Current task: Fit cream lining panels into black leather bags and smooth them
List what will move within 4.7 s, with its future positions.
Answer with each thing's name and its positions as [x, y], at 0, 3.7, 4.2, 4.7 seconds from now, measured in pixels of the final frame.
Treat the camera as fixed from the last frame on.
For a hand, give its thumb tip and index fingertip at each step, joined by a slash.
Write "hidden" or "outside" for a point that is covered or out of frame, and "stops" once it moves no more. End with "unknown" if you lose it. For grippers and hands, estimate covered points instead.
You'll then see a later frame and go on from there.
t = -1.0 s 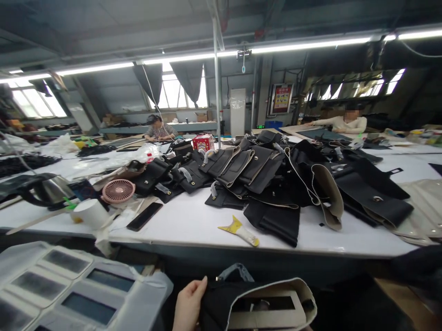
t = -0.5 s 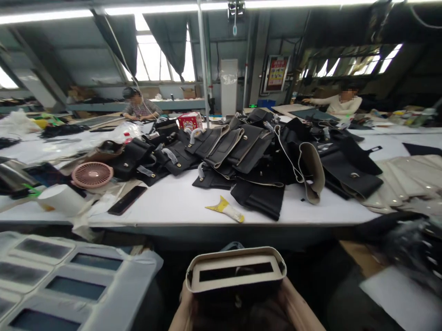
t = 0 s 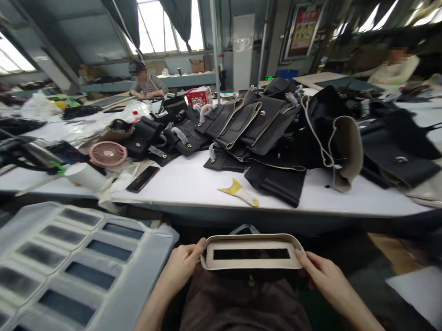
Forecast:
black leather bag with wrapped handle: [251, 261] hidden hidden [247, 278]
cream lining panel with black pocket: hidden outside outside [150, 246]
left hand: [203, 241]/[203, 265] outside outside outside/[151, 329]

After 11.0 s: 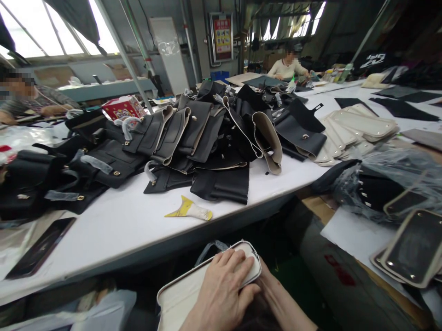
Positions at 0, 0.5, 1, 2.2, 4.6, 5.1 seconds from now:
cream lining panel with black pocket: [204, 289] [203, 286] [197, 286] [214, 281] [210, 286] [206, 282]
left hand: [260, 290]/[259, 264] [259, 290]/[260, 271] [243, 264]/[247, 262] [241, 244]/[247, 245] [218, 262]/[224, 247] [225, 259]/[233, 244]

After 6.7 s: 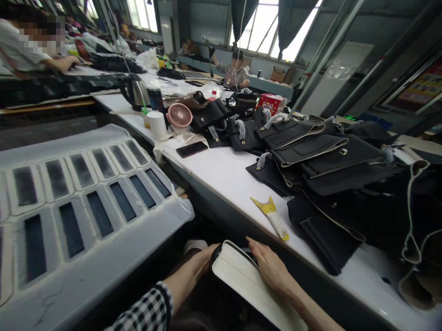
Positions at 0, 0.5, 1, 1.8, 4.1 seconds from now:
black leather bag with wrapped handle: [252, 292] [243, 285] [252, 295] [257, 277] [246, 281]
cream lining panel with black pocket: [254, 289] [244, 283] [254, 293] [255, 295] [244, 281]
right hand: [250, 244]/[247, 239] [232, 239]/[222, 238] [238, 249]/[230, 237] [295, 283]/[279, 271] outside

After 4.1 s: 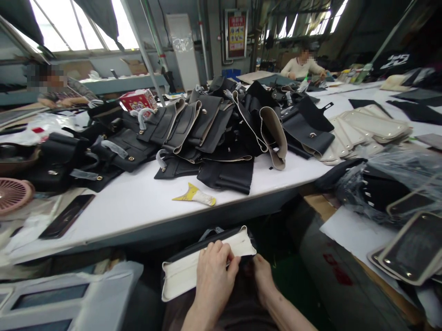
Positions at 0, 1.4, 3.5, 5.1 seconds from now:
black leather bag with wrapped handle: [207, 262] [207, 264] [207, 274] [215, 257]
cream lining panel with black pocket: [206, 264] [208, 256] [205, 262] [215, 255]
yellow scraper with taped handle: [195, 195] [195, 195] [190, 196] [272, 266]
left hand: [234, 256]/[233, 264] [191, 280]/[193, 287] [126, 287]/[140, 281] [253, 240]/[256, 249]
right hand: [250, 251]/[248, 258] [209, 303]/[204, 279] [188, 203]/[189, 197] [257, 250]/[258, 253]

